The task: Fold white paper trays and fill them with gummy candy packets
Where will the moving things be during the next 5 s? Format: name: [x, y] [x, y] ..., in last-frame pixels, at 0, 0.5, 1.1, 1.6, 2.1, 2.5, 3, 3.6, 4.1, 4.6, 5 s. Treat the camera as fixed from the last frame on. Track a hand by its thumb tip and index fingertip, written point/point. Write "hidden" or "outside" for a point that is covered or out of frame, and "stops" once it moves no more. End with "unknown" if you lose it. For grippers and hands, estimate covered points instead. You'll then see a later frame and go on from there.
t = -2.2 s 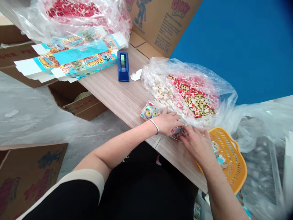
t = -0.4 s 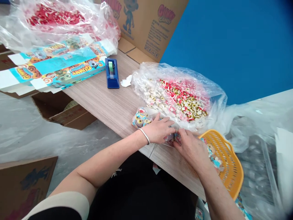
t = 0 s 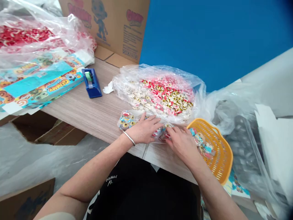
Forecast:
white paper tray of gummy candy packets: [146, 127] [153, 127] [159, 129] [159, 130] [157, 128] [154, 130] [149, 129] [149, 127] [146, 127] [147, 128] [148, 129]
left hand: [154, 137]/[164, 125] [155, 134]/[164, 123] [160, 138]/[163, 125] [160, 137]/[166, 123] [155, 136]/[168, 123] [146, 130]/[150, 122] [148, 136]/[149, 129] [148, 135]/[152, 123] [148, 135]/[151, 125] [148, 136]/[150, 126] [148, 135]/[152, 123]
right hand: [168, 138]/[167, 131] [177, 146]/[178, 139] [185, 176]/[184, 171] [187, 177]/[184, 172] [181, 175]/[180, 172] [167, 138]/[161, 134] [161, 131]/[156, 127] [160, 123]/[154, 121] [156, 119]/[152, 117] [155, 118]/[152, 118] [160, 133]/[157, 127]

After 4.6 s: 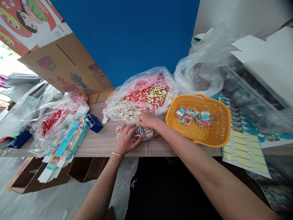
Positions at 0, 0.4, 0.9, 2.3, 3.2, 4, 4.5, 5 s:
yellow plastic basket with candy packets: [198, 120] [198, 120] [198, 120] [195, 121] [115, 105] [103, 120] [95, 98] [95, 99]
white paper tray of gummy candy packets: [136, 132] [137, 133] [130, 135] [138, 134] stops
left hand: [141, 137]/[139, 129] [140, 137]/[138, 126] [129, 143]/[123, 128] [144, 141]/[146, 136] [136, 157]/[139, 154] [130, 156]/[134, 153] unknown
right hand: [140, 121]/[140, 122] [148, 130]/[145, 127] [142, 133]/[137, 125] [225, 125]/[226, 121] [131, 101]/[132, 104] [117, 112]/[118, 114] [103, 95]/[105, 94] [112, 92]/[112, 94]

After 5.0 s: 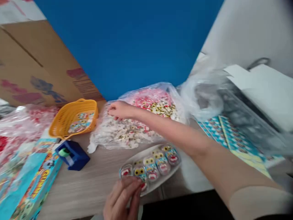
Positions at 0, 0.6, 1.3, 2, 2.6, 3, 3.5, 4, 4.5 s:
white paper tray of gummy candy packets: [149, 169] [154, 165] [157, 168] [153, 162] [152, 162] [153, 162] [153, 161] [153, 163] [153, 165]
left hand: [136, 190]/[142, 185] [168, 180]/[165, 144] [170, 171]/[162, 149] [164, 169]/[162, 147] [163, 167]/[161, 146] [163, 168]/[162, 147] [162, 165]/[164, 144] [163, 168]/[163, 144] [161, 169]/[163, 144]
right hand: [110, 113]/[109, 115] [206, 167]/[200, 163] [187, 185]/[178, 176] [174, 196]/[165, 166] [170, 199]/[165, 166] [169, 196]/[164, 163] [167, 200]/[163, 164] [176, 188]/[168, 170] [177, 179]/[170, 174]

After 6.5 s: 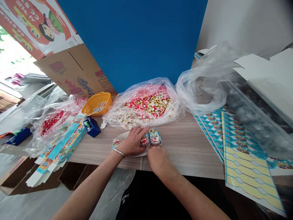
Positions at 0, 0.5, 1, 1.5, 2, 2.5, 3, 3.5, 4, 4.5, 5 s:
left hand: [144, 146]/[148, 127] [144, 145]/[147, 126] [143, 142]/[147, 125] [142, 140]/[145, 125] [141, 141]/[146, 126] [143, 141]/[146, 127] [143, 142]/[146, 128] [144, 143]/[146, 129] [147, 144]/[147, 129] [148, 148]/[149, 129] [137, 142]/[138, 131]

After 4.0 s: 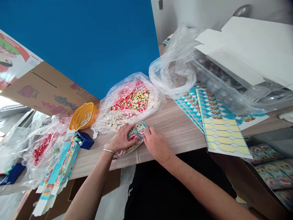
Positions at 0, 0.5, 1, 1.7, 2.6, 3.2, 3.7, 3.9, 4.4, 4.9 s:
left hand: [137, 140]/[135, 126] [139, 143]/[136, 125] [127, 141]/[126, 131] [129, 145]/[127, 132] [126, 142]/[126, 132] [128, 145]/[128, 133] [131, 149]/[128, 132] stops
right hand: [146, 136]/[145, 133] [143, 137]/[142, 131] [138, 140]/[135, 134] [136, 139]/[131, 134] [132, 155]/[133, 149] [134, 154]/[133, 152] [134, 155]/[133, 151] [133, 154]/[131, 150] [140, 156]/[137, 150] [139, 151]/[135, 150]

